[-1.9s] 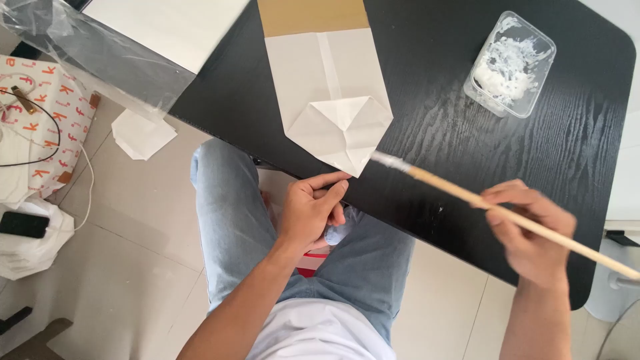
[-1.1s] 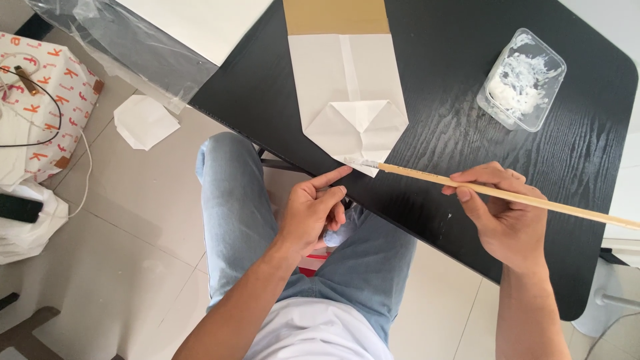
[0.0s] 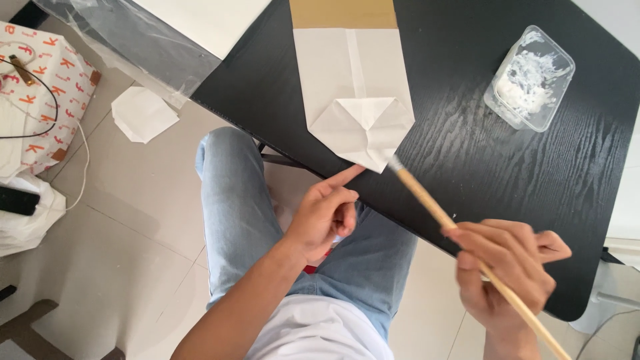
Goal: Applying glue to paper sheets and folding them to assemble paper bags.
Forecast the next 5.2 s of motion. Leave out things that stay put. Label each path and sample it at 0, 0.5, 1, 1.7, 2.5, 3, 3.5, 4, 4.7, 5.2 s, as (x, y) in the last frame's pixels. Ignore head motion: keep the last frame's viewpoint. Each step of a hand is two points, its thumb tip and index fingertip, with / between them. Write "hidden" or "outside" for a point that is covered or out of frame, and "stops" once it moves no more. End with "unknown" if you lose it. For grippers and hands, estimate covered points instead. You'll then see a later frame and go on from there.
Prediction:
wooden glue brush: (475, 258) (525, 246) (535, 251) (484, 243) (502, 242) (503, 239) (507, 240) (520, 235) (519, 239) (522, 233)
white paper bag: (359, 92) (357, 97) (370, 90) (379, 91) stops
brown cardboard template: (343, 13) (343, 14) (305, 43) (300, 52) stops
left hand: (356, 195)/(366, 165) (332, 150)/(338, 109) (393, 192)/(412, 153) (406, 195)/(404, 156) (403, 191)/(403, 156) stops
right hand: (460, 247)/(453, 238) (522, 242)/(512, 230) (534, 249)/(524, 234) (479, 233)/(475, 223) (497, 228)/(487, 220) (494, 225)/(488, 214) (500, 227)/(489, 219) (513, 221)/(506, 215) (509, 218)/(500, 211) (513, 215)/(508, 209)

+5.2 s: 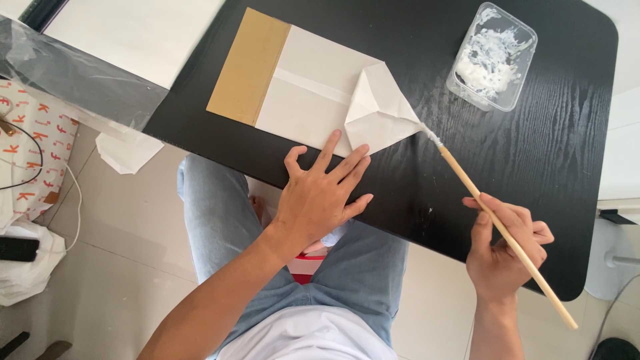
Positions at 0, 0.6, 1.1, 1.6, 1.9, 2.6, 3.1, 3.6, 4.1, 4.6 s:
wooden glue brush: (496, 222) (507, 232) (485, 235) (530, 216) (501, 234) (489, 244) (479, 249) (484, 244) stops
white paper bag: (333, 95) (332, 95) (332, 96) (335, 112) (339, 121) stops
brown cardboard template: (249, 67) (250, 66) (250, 66) (304, 31) (340, 39) (333, 38) stops
left hand: (370, 193)/(366, 158) (370, 191)/(365, 159) (369, 191)/(365, 161) (319, 166)/(312, 168) (301, 162)/(292, 167) (304, 161)/(301, 161) stops
right hand: (485, 204)/(479, 198) (493, 207)/(482, 207) (469, 214)/(463, 210) (549, 221)/(544, 214) (504, 229)/(497, 224) (476, 238)/(471, 230) (471, 245)/(464, 237) (475, 238)/(470, 233) (484, 239)/(477, 232) (478, 235)/(474, 232)

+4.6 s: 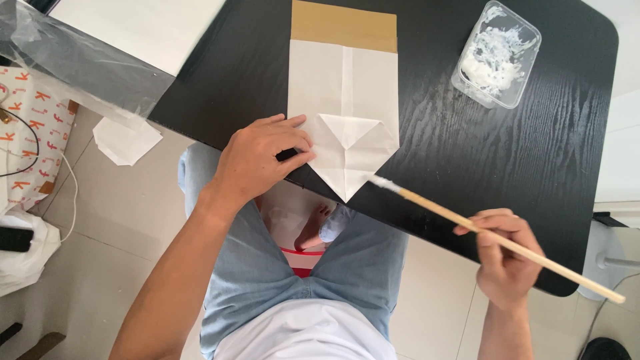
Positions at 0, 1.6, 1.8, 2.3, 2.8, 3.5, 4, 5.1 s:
wooden glue brush: (494, 237) (521, 116) stops
white paper bag: (345, 112) (340, 128) (340, 139) (337, 147) (337, 141) (338, 135) (338, 126) (337, 118)
brown cardboard template: (344, 26) (324, 40) (328, 47) (332, 56) (332, 56) (335, 52) (331, 40) (331, 32)
left hand: (312, 150)/(309, 155) (340, 212)/(337, 141) (342, 213)/(330, 148) (335, 218)/(323, 151) (338, 200)/(317, 143) (321, 179)/(326, 161) (339, 218)/(354, 182) (337, 162)/(324, 126)

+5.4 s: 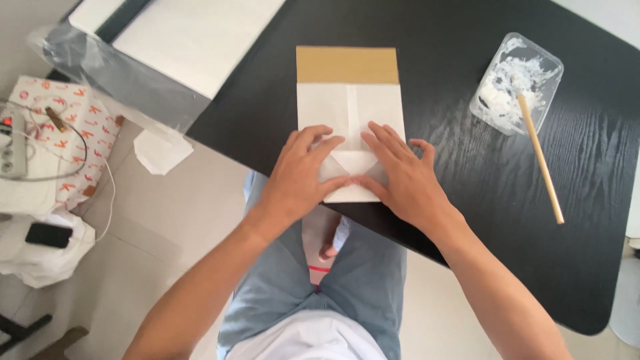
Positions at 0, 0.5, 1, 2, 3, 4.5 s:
white paper bag: (352, 142) (351, 138) (351, 139) (350, 152) (345, 195) (300, 264)
brown cardboard template: (348, 65) (346, 63) (346, 63) (342, 74) (356, 112) (237, 219)
left hand: (349, 183)/(341, 139) (349, 196)/(350, 146) (349, 188)/(346, 148) (340, 226)/(363, 192) (320, 252)/(322, 249) (217, 227)/(183, 246)
right hand: (355, 183)/(365, 136) (369, 191)/(370, 133) (365, 183)/(369, 142) (352, 237)/(370, 190) (358, 254)/(340, 251) (347, 292)/(349, 271)

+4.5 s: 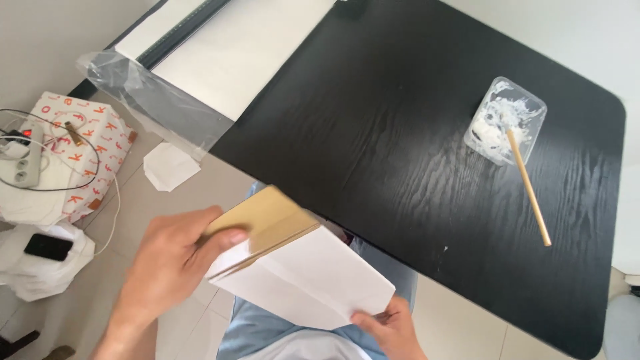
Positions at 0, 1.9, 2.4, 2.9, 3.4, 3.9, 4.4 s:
white paper bag: (305, 281) hidden hidden (280, 308) (458, 250) (480, 244) (409, 249)
brown cardboard template: (258, 228) (198, 262) (198, 252) (174, 251) (210, 217) (353, 144) (357, 137)
left hand: (241, 234)/(208, 250) (171, 230)/(137, 274) (170, 222)/(131, 265) (89, 213)/(64, 233) (103, 156)/(99, 198) (299, 138)/(293, 107) (349, 160)/(349, 159)

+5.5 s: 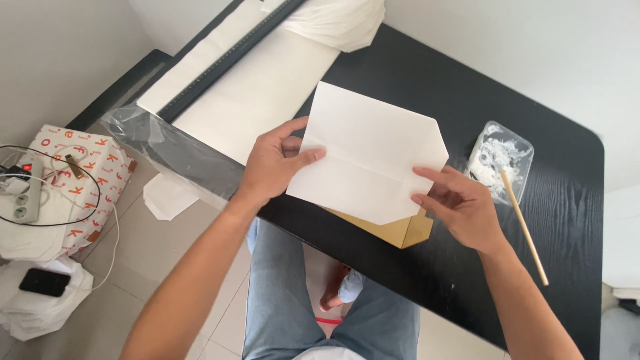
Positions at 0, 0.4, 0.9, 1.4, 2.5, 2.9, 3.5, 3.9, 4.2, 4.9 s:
white paper bag: (368, 155) (416, 41) outside outside outside stops
black ruler: (235, 55) (240, 45) outside outside (241, 20) (242, 28) (237, 34) (239, 34) (238, 32) (241, 38)
flat white paper sheet: (250, 90) (250, 90) (250, 90) (250, 90) (250, 90) (250, 90) (253, 90) (252, 88) (253, 88) (301, 199)
left hand: (324, 154)/(316, 121) (231, 87)/(220, 53) (173, 48)/(169, 23) (185, 46)/(182, 28) (217, 73)/(206, 45) (184, 91)/(182, 76) (173, 90)/(171, 82) (176, 90)/(172, 84) (174, 88)/(169, 82) (304, 212)/(306, 193)
right hand: (419, 203)/(421, 170) (459, 87)/(467, 56) outside outside outside (272, 132)/(245, 117) (286, 148)/(267, 143) (273, 147)/(268, 144) (270, 140)/(269, 138) (340, 274)/(334, 259)

